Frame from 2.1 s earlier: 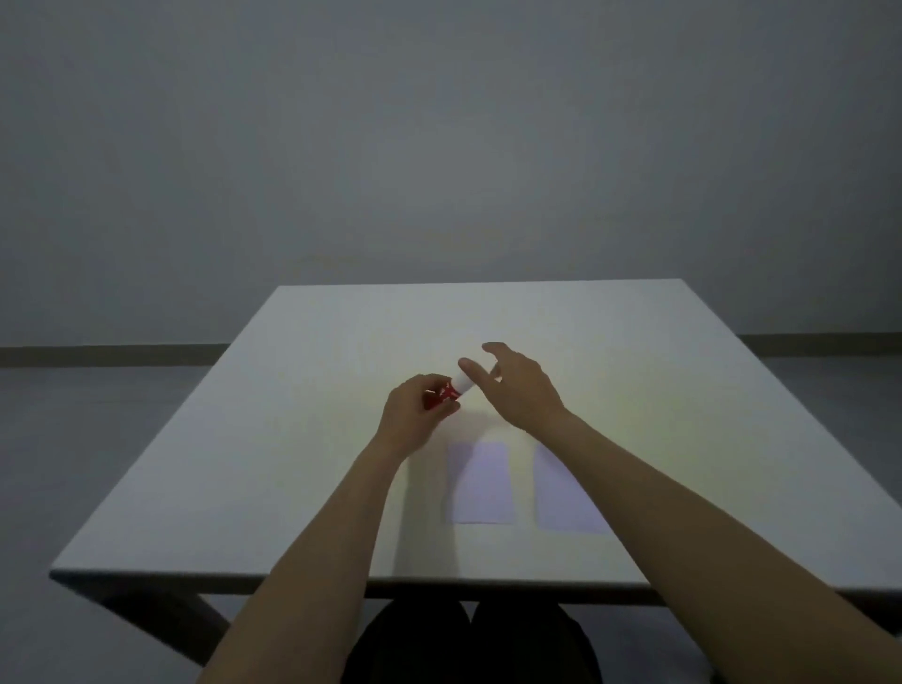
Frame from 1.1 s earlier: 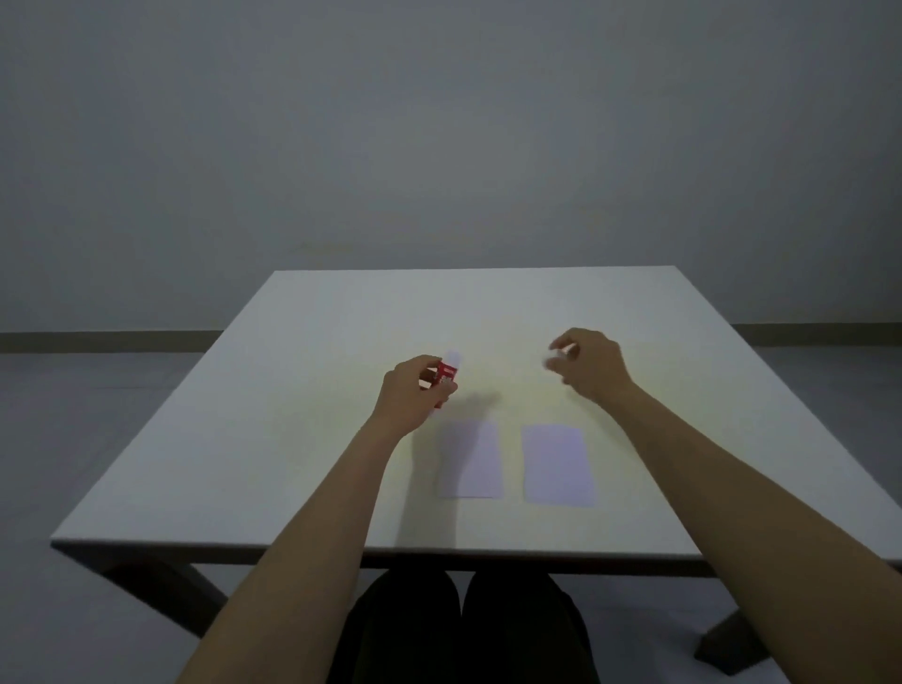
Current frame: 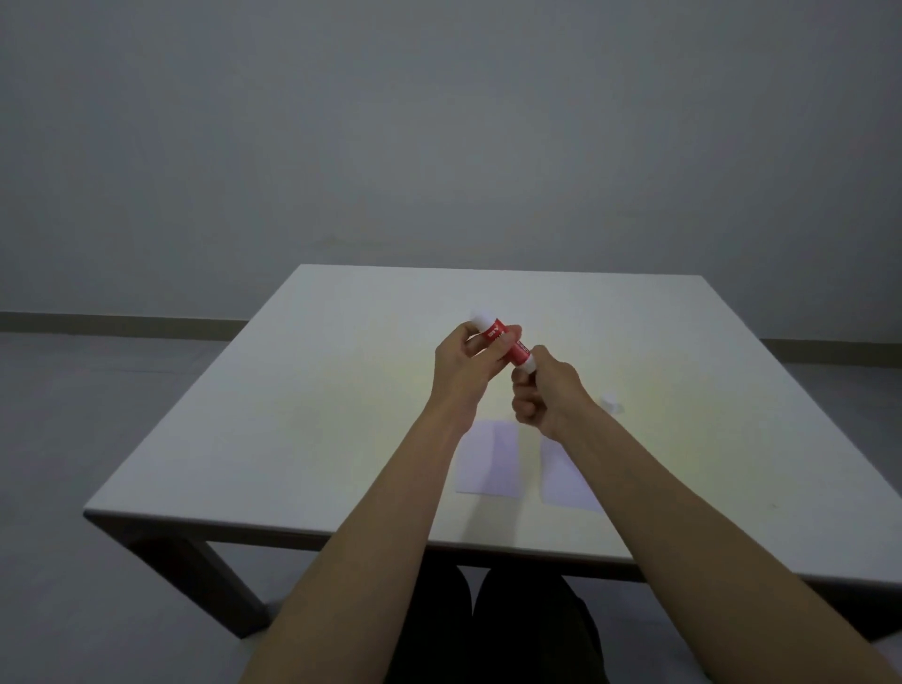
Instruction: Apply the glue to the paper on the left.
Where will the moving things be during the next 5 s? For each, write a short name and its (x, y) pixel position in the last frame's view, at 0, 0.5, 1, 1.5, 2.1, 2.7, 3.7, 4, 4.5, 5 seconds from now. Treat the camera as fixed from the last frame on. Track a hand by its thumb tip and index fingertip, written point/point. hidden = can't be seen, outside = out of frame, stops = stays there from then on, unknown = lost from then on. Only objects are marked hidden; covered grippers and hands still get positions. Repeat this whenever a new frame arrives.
red glue stick: (506, 343) (504, 342) (493, 359) (502, 413) (495, 432) (523, 420) (525, 460) (535, 453) (518, 430) (528, 423)
left hand: (513, 338)/(508, 335) (509, 337)/(501, 334) (495, 355)/(500, 339) (469, 476)/(471, 412) (466, 480)/(469, 414) stops
right hand: (524, 367)/(522, 377) (519, 366)/(533, 380) (504, 350)/(489, 356) (506, 405)/(503, 404) (494, 429)/(484, 424) (524, 415)/(515, 406) (530, 458)/(509, 449) (540, 449)/(521, 439) (525, 423)/(510, 414) (533, 417)/(518, 409)

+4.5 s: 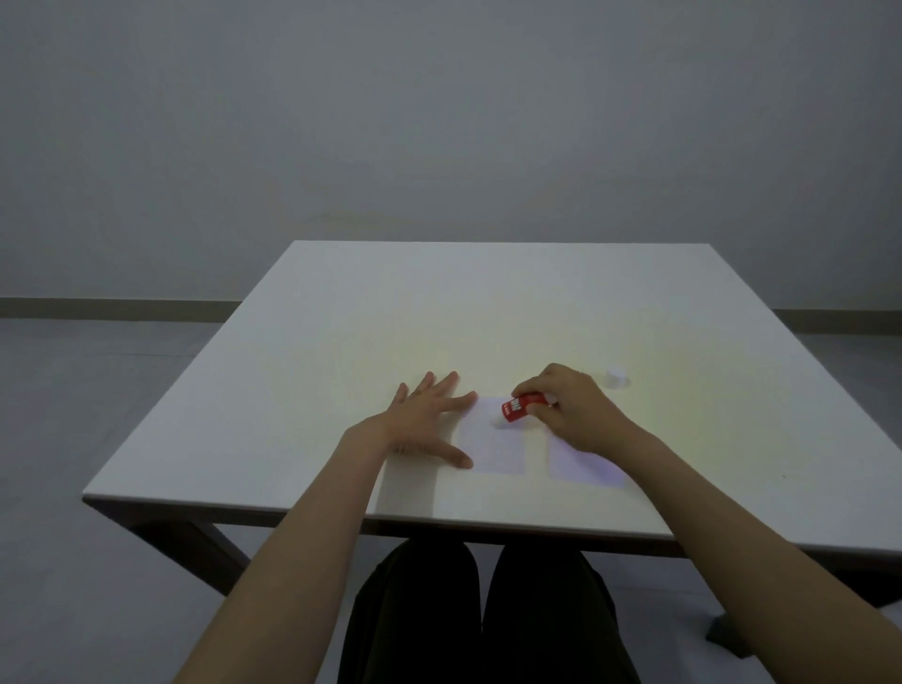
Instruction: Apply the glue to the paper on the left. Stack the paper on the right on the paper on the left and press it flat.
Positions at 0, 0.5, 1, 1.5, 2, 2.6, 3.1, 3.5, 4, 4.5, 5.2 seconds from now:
red glue stick: (523, 406) (533, 399) (526, 385) (539, 401) (525, 387) (423, 347) (431, 350) stops
pale purple paper sheet: (493, 434) (493, 434) (493, 434) (493, 434) (493, 434) (493, 434) (487, 423) (500, 378) (539, 381) (583, 415) (588, 436)
left hand: (470, 462)/(472, 389) (470, 463)/(472, 389) (470, 464)/(473, 390) (469, 464)/(473, 390) (492, 388)/(491, 366) (430, 342)/(430, 345) (435, 347)/(435, 354) (418, 342)/(417, 342) (504, 380)/(513, 389) (555, 400)/(549, 403) (561, 422)/(553, 425)
right hand: (531, 399)/(515, 390) (539, 392)/(523, 384) (532, 380)/(521, 371) (545, 398)/(529, 389) (537, 387)/(520, 385) (459, 459)/(462, 438) (477, 492)/(485, 488) (517, 391)/(516, 402) (592, 403)/(580, 405) (615, 418)/(614, 429) (622, 444)/(621, 456)

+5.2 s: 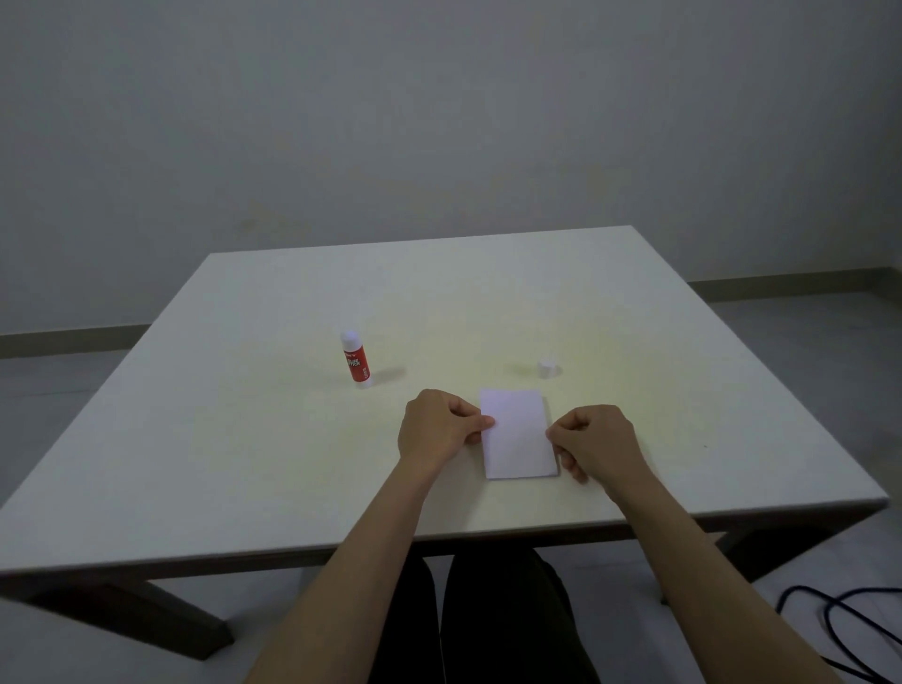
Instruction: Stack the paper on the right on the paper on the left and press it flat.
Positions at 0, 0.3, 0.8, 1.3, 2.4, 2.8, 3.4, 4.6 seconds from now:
pale purple paper sheet: (517, 433) (517, 434) (518, 438) (430, 444) stops
left hand: (494, 420)/(487, 424) (492, 422)/(485, 424) (496, 415)/(480, 381) (490, 464)/(467, 391) (446, 473)/(430, 397) (447, 476)/(430, 397) (445, 476)/(429, 397) (370, 370)/(327, 344)
right hand: (555, 435)/(554, 448) (556, 441)/(556, 451) (555, 436)/(568, 433) (522, 425)/(522, 405) (427, 484)/(429, 418) (438, 463)/(439, 401) (431, 506)/(417, 440) (471, 419)/(481, 363)

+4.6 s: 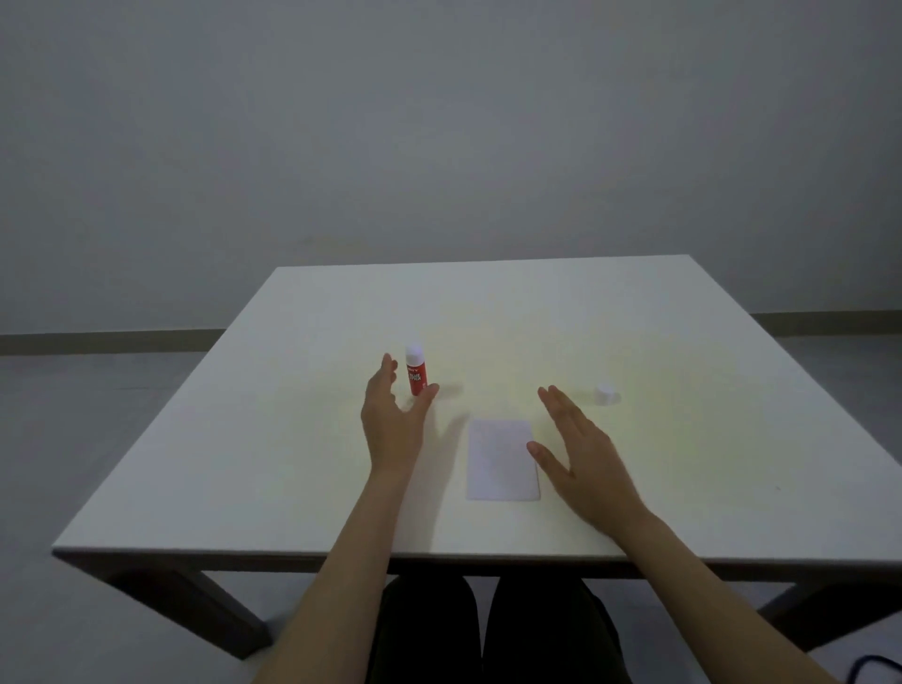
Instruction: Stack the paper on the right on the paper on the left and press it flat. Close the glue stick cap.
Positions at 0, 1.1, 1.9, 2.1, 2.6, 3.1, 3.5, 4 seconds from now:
red glue stick: (416, 374) (495, 379) (499, 375) (508, 383) (470, 387) (481, 395) (487, 397) (443, 383)
white glue stick cap: (605, 395) (605, 395) (605, 395) (605, 395) (603, 396) (522, 371) (518, 380) (442, 359)
left hand: (432, 386)/(391, 358) (495, 366)/(507, 348) (505, 363)/(504, 350) (519, 370)/(509, 358) (490, 388)/(486, 360) (504, 399)/(501, 367) (512, 397)/(507, 373) (450, 380)/(447, 382)
right hand: (531, 440)/(541, 386) (509, 396)/(483, 419) (500, 398)/(504, 404) (497, 405)/(528, 408) (618, 407)/(612, 379) (528, 377)/(519, 364) (506, 376)/(517, 372) (529, 365)/(538, 413)

